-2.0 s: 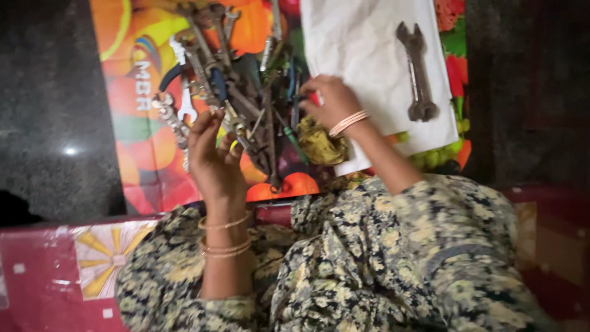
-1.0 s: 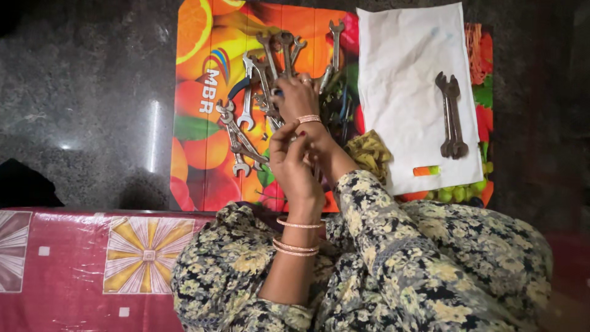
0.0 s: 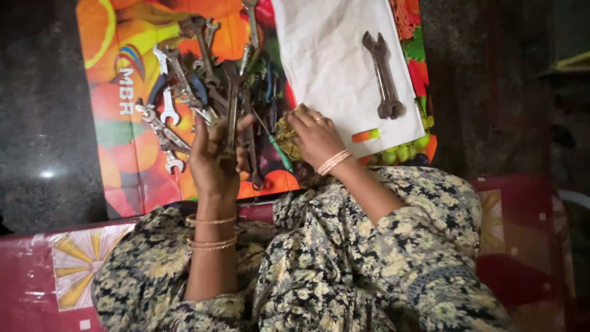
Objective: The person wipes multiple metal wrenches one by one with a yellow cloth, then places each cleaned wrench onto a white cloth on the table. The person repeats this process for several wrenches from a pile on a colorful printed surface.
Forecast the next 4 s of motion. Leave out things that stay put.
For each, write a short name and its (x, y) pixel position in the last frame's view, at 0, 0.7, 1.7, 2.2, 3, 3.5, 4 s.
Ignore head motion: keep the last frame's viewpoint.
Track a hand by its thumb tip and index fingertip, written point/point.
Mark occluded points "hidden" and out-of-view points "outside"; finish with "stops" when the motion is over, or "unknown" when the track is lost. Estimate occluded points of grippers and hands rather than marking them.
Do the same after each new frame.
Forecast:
yellow cloth: (289, 135) (275, 125) (310, 122) (315, 122) (303, 135) (291, 137) (295, 169)
small dark steel wrench: (230, 115) (266, 120) (290, 135) (291, 139) (285, 132) (289, 120) (249, 143)
left hand: (193, 118)/(231, 117) (211, 123)/(265, 125) (238, 123)/(282, 140) (235, 126)/(280, 151) (245, 132)/(271, 143) (270, 128)/(267, 153) (214, 125)/(221, 115)
right hand: (291, 138)/(287, 115) (277, 151)/(260, 152) (325, 105)/(333, 88) (333, 114)/(352, 95) (328, 105)/(303, 97) (295, 130)/(285, 124) (292, 156)/(284, 153)

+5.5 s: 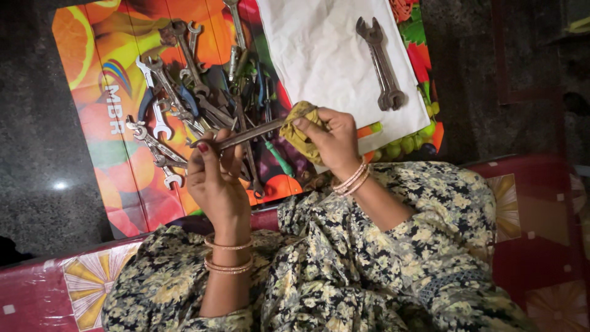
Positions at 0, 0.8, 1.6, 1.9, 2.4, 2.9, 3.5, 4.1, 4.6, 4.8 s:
yellow cloth: (302, 131) (288, 166) (278, 183) (285, 153) (305, 132) (318, 129) (301, 164) (281, 156) (300, 148) (296, 147)
small dark steel wrench: (247, 135) (234, 160) (259, 146) (274, 147) (292, 148) (297, 158) (282, 137) (250, 143) (233, 134) (235, 133)
left hand: (202, 148)/(211, 138) (211, 143)/(216, 126) (195, 137)/(229, 112) (271, 167)/(223, 113) (282, 192)/(288, 135) (288, 194)/(296, 147) (288, 167)/(284, 133) (223, 140)/(228, 137) (188, 146)/(188, 139) (187, 142)/(191, 140)
right hand: (298, 121)/(294, 122) (290, 164)/(275, 160) (269, 198)/(263, 187) (278, 153)/(270, 144) (308, 120)/(299, 111) (319, 131)/(314, 120) (288, 149)/(275, 135) (282, 156)/(280, 147) (299, 129)/(288, 128) (286, 135)/(282, 128)

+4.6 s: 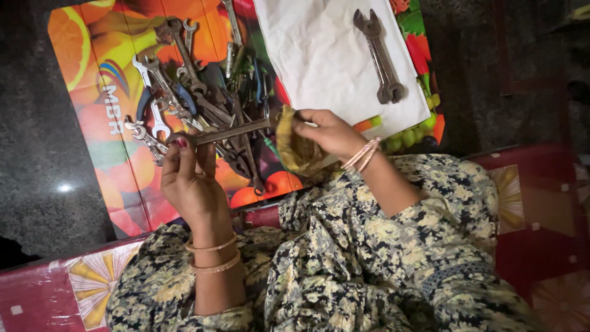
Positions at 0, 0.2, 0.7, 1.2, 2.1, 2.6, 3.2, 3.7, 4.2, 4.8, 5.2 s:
yellow cloth: (297, 145) (293, 144) (293, 148) (290, 174) (281, 163) stops
small dark steel wrench: (229, 132) (231, 131) (232, 136) (218, 152) (322, 79) (356, 72) (355, 70) (350, 61) (352, 69) stops
shiny silver wrench: (152, 100) (152, 100) (152, 100) (152, 100) (152, 100) (152, 100) (152, 100) (152, 100) (152, 100) (206, 110) (249, 119)
left hand: (183, 146)/(183, 138) (182, 142)/(186, 139) (180, 144)/(182, 137) (167, 143)/(171, 139) (262, 145)/(259, 121) (265, 140)/(264, 124) (265, 140)/(266, 122) (259, 138)/(262, 121) (206, 126)/(207, 116) (191, 130)/(190, 118) (219, 139)/(216, 119)
right hand: (295, 125)/(284, 125) (282, 132)/(279, 125) (287, 124)/(288, 128) (288, 154)/(272, 147) (327, 91)/(328, 81) (356, 75)/(360, 71) (354, 75)/(354, 67) (347, 75)/(345, 57) (153, 134)/(143, 119) (187, 149)/(177, 139) (267, 143)/(271, 132)

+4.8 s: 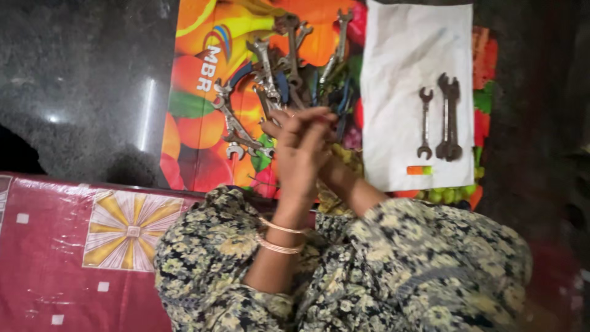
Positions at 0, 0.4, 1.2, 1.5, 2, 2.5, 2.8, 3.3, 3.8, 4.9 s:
yellow cloth: (339, 180) (339, 180) (357, 171) (356, 168) (374, 143) (405, 165) (398, 146) (382, 161) (347, 171) (362, 167)
shiny silver wrench: (296, 107) (336, 131) (324, 142) (333, 150) (333, 158) (339, 169) (339, 162) (357, 158) (326, 148) (302, 142)
left hand: (321, 124)/(323, 114) (333, 141)/(334, 122) (328, 137)/(348, 136) (315, 128)/(356, 144) (318, 132)/(357, 151) (345, 139)/(364, 166) (342, 136)/(369, 161) (368, 158)/(364, 174) (357, 143)/(351, 140) (310, 131)/(286, 111)
right hand: (271, 136)/(266, 124) (374, 160)/(378, 153) (383, 160)/(376, 160) (361, 190)/(351, 190) (380, 164)/(372, 169) (410, 161)/(412, 147) (407, 152)/(411, 147) (405, 151)/(402, 132) (357, 167)/(350, 157) (364, 163)/(368, 162)

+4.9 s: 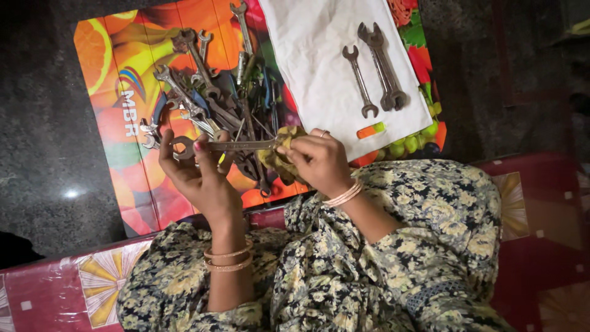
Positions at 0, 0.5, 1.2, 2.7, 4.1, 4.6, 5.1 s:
yellow cloth: (281, 155) (280, 181) (292, 157) (267, 152) (267, 152) (278, 161) (261, 147)
shiny silver wrench: (235, 147) (235, 146) (259, 121) (127, 68) (284, 119) (241, 138) (260, 131)
left hand: (198, 144)/(170, 134) (194, 141)/(187, 131) (260, 145)/(257, 123) (140, 79)/(145, 72) (278, 164)/(281, 150) (197, 153)/(219, 166) (218, 155)/(238, 167)
right hand: (282, 150)/(287, 147) (293, 157)/(289, 159) (296, 137)/(290, 133) (226, 214)/(224, 170) (297, 109)/(275, 122) (280, 149)/(286, 147) (291, 125)/(277, 121)

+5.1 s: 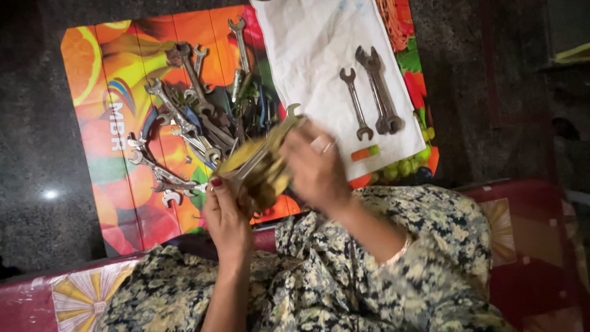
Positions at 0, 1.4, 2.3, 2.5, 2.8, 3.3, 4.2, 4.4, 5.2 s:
yellow cloth: (260, 169) (278, 176) (297, 157) (306, 115) (297, 134) (269, 162) (272, 152) stops
shiny silver wrench: (260, 154) (210, 156) (281, 149) (286, 158) (278, 161) (263, 145) (363, 98) (364, 95) (350, 86)
left hand: (216, 179)/(236, 190) (233, 169)/(224, 146) (269, 181)/(268, 159) (271, 186)/(273, 165) (270, 181)/(278, 170) (273, 173)/(271, 152) (303, 183)/(296, 161) (307, 182)/(300, 162) (296, 181)/(288, 161)
right hand: (292, 148)/(278, 143) (262, 183)/(268, 178) (304, 137)/(308, 119) (310, 138)/(313, 121) (303, 133)/(304, 117) (280, 146)/(271, 136) (356, 99)/(359, 92) (359, 96)/(361, 89) (328, 79)/(334, 68)

